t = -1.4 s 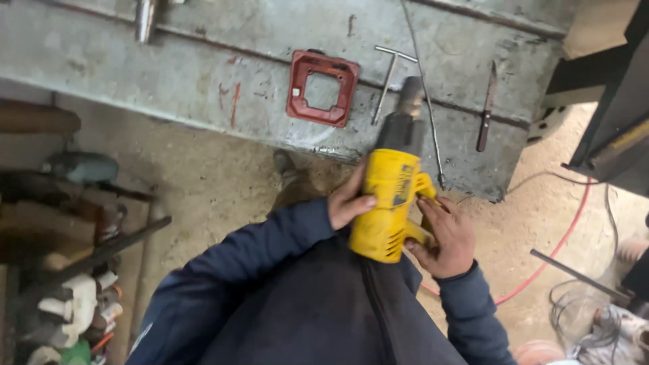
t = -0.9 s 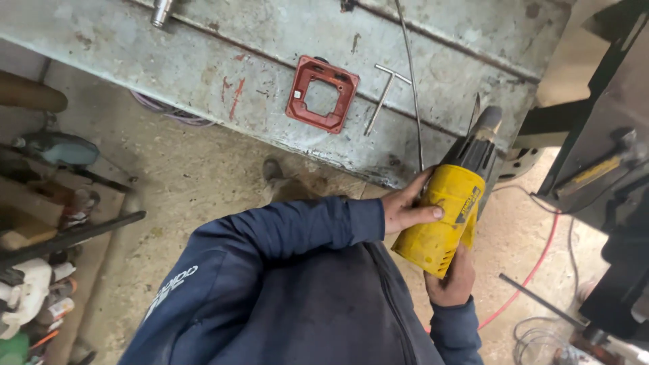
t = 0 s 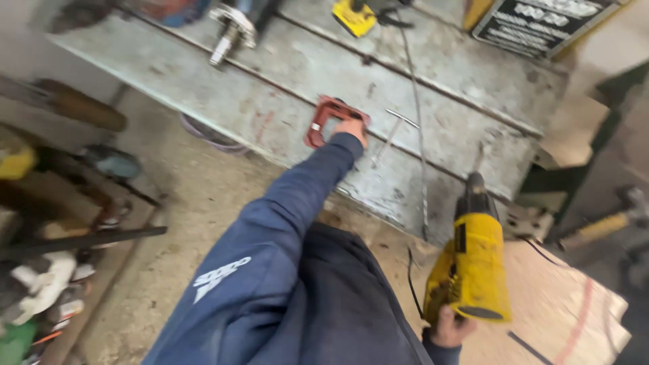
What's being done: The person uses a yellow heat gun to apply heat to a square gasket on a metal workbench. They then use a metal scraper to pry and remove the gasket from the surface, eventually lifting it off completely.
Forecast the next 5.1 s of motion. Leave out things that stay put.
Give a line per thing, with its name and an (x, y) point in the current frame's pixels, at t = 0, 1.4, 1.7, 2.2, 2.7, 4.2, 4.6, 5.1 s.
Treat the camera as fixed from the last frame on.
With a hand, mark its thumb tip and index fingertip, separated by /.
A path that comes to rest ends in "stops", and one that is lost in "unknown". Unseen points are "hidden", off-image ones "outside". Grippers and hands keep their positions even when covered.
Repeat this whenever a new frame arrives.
yellow heat gun: (475, 259) (439, 280) (484, 293) (454, 295) (452, 312) (497, 301) (559, 361) outside
red and blue square metal housing: (338, 124) (355, 107) (379, 101) (359, 89) (380, 77) (519, 125) stops
left hand: (366, 132)/(360, 126) (310, 48)/(325, 61) (334, 89)/(349, 87) (364, 86)/(365, 76) (395, 85)/(392, 63) (307, 221)/(314, 205) (329, 203)/(340, 191) (363, 270)/(370, 251)
right hand: (446, 304)/(459, 286) (407, 314)/(436, 307) (435, 324)/(454, 315) (417, 327)/(441, 318) (408, 339)/(435, 336) (455, 322)/(480, 319) (494, 354)/(510, 349) outside

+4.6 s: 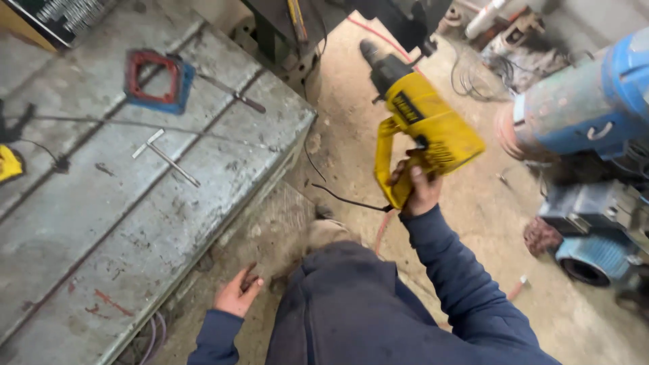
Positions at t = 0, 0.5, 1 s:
yellow heat gun: (422, 117) outside outside
left hand: (260, 281)/(252, 264) (336, 258)/(321, 244) (386, 258)/(362, 252)
right hand: (413, 168)/(412, 150) outside outside

